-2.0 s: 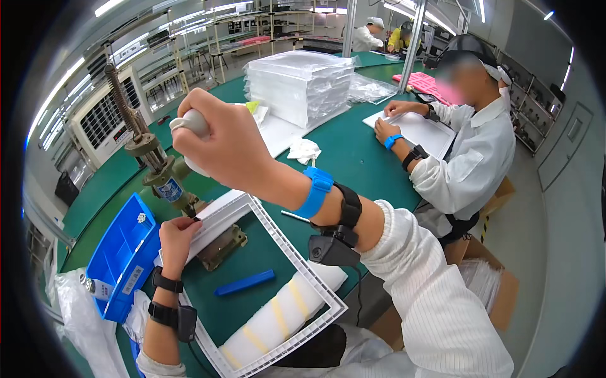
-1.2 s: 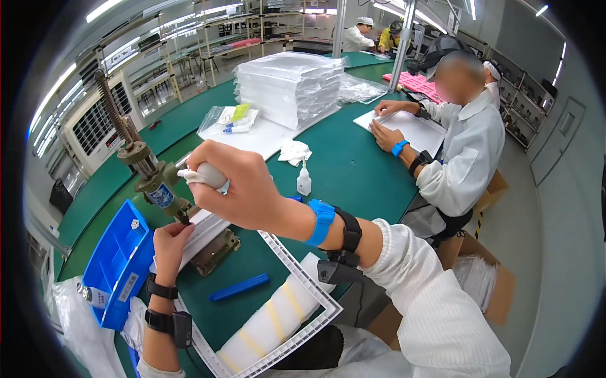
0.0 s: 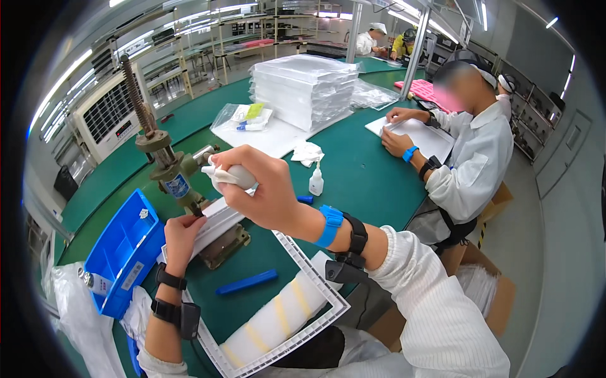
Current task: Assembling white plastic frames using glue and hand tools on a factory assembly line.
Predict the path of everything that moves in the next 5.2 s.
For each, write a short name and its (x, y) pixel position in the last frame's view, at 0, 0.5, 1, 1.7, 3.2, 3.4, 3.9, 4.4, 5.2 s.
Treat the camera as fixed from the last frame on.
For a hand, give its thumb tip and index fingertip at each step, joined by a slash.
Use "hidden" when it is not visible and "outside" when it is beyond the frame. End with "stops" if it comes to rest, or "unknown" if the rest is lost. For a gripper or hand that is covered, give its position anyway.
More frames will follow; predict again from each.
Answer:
cloth-wrapped press lever: (225, 174) (231, 169) (218, 151) (222, 160) (220, 178) (223, 176) (228, 185) (230, 185) (240, 182)
right hand: (226, 182)/(226, 165) (239, 178)/(236, 161) (218, 135)/(217, 126) (229, 149)/(224, 141) (238, 219)/(245, 220) (239, 221)/(241, 228) (253, 236)/(256, 236) (253, 238)/(256, 236) (263, 233)/(265, 229)

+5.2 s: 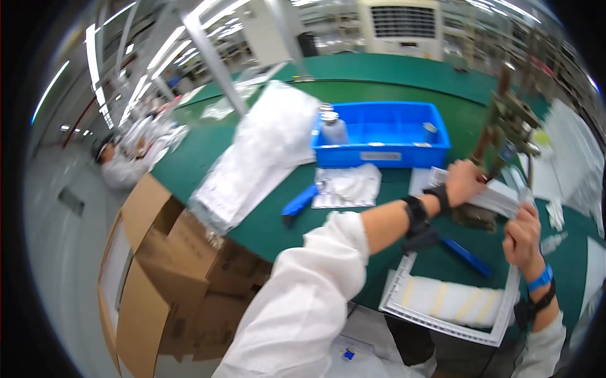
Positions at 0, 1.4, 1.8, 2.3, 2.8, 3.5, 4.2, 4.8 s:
white rectangular plastic frame: (459, 255) (456, 256) (460, 257) (464, 263) (476, 275) (470, 245) (460, 249) (459, 246)
cloth-wrapped press lever: (527, 189) (528, 111) (528, 111) (528, 111) (528, 111) (528, 111) (522, 102) (536, 116)
small black metal piece: hidden (474, 167) (437, 167) (436, 177) (374, 245) (377, 256) (475, 178) (474, 178)
left hand: (482, 186)/(481, 179) (468, 169)/(465, 164) (436, 164)/(436, 166) (434, 177)/(435, 178) (370, 251)/(372, 248) (372, 257)/(374, 255) (474, 178)/(471, 174) (475, 182)/(471, 177)
right hand: (509, 237)/(514, 237) (559, 118)/(551, 105) (494, 355)/(489, 347) (503, 337)/(485, 341) (547, 281)/(532, 298) (524, 213)/(516, 234) (513, 64)/(517, 67) (534, 54)/(531, 47)

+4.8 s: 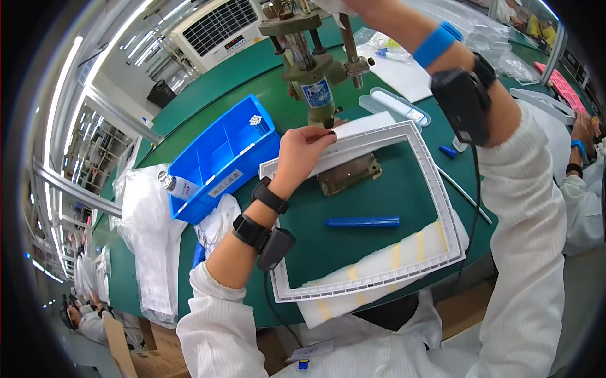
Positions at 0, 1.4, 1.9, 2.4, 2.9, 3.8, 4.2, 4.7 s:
cloth-wrapped press lever: (345, 24) (396, 51) (413, 68) (377, 29) (375, 29) (402, 55) (399, 47) (414, 67)
right hand: outside (386, 18)/outside (392, 29)/(398, 0) outside outside (379, 11)/outside (372, 1)/outside (388, 30)/outside

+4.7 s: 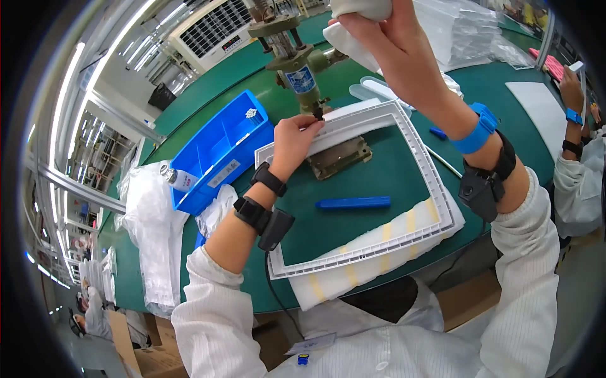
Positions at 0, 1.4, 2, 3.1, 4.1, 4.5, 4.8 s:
cloth-wrapped press lever: (352, 38) (360, 53) (370, 66) (369, 95) (366, 101) (371, 96) (371, 97)
right hand: (347, 15)/outside (365, 48)/(370, 14) (378, 78)/(380, 47) (389, 154)/(393, 154) (377, 156)/(385, 154) (381, 152)/(385, 152) (386, 150)/(390, 151)

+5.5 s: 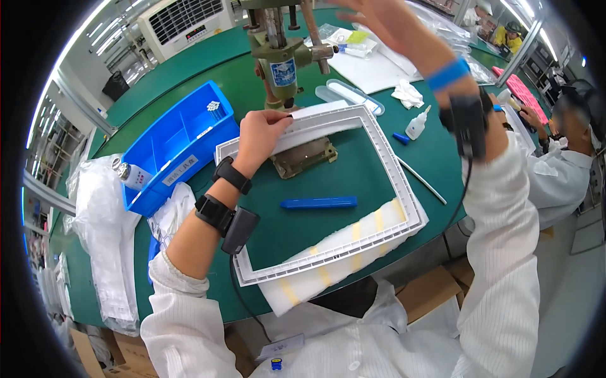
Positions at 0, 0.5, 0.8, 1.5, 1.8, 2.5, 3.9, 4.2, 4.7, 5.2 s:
white rectangular plastic frame: (317, 194) (310, 194) (307, 195) (319, 230) (308, 212) (316, 210) stops
cloth-wrapped press lever: (310, 19) (310, 19) (310, 19) (310, 19) (310, 19) (310, 19) (348, 15) (362, 66) (345, 92) (337, 100)
small black metal piece: (290, 116) (224, 145) (225, 149) (226, 327) (255, 334) (268, 130) (286, 120) stops
left hand: (286, 120)/(282, 116) (222, 140)/(224, 138) (220, 144)/(224, 142) (225, 330)/(224, 324) (247, 336)/(251, 333) (262, 135)/(261, 132) (287, 124)/(280, 120) stops
right hand: outside (427, 214)/(423, 197) (415, 206)/(409, 194) (403, 125)/(395, 129) (340, 110)/(340, 114) outside outside (381, 60)/(371, 53) (378, 132)/(368, 131) (348, 161)/(355, 162)

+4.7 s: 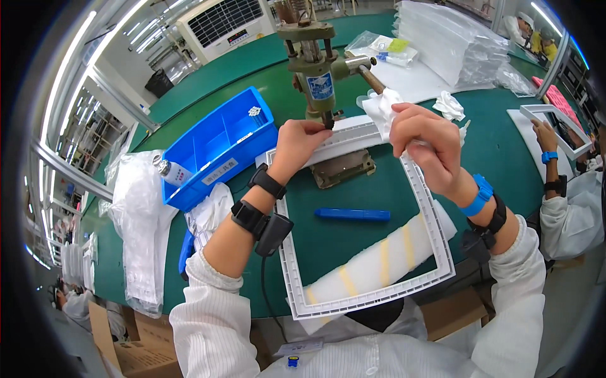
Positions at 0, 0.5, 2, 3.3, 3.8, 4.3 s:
white rectangular plastic frame: (356, 218) (357, 218) (356, 217) (352, 218) (341, 222) (326, 228)
cloth-wrapped press lever: (385, 106) (381, 112) (358, 20) (349, 32) stops
small white glue bottle: (462, 135) (462, 135) (462, 135) (461, 163) (459, 226) (450, 243)
left hand: (330, 134)/(323, 129) (331, 134)/(326, 128) (331, 132)/(325, 126) (274, 220)/(272, 199) (255, 221)/(257, 203) (244, 226)/(247, 210)
right hand: (418, 149)/(408, 148) (390, 175)/(396, 176) outside (461, 163)/(463, 152) (466, 221)/(462, 206) (458, 230)/(454, 212)

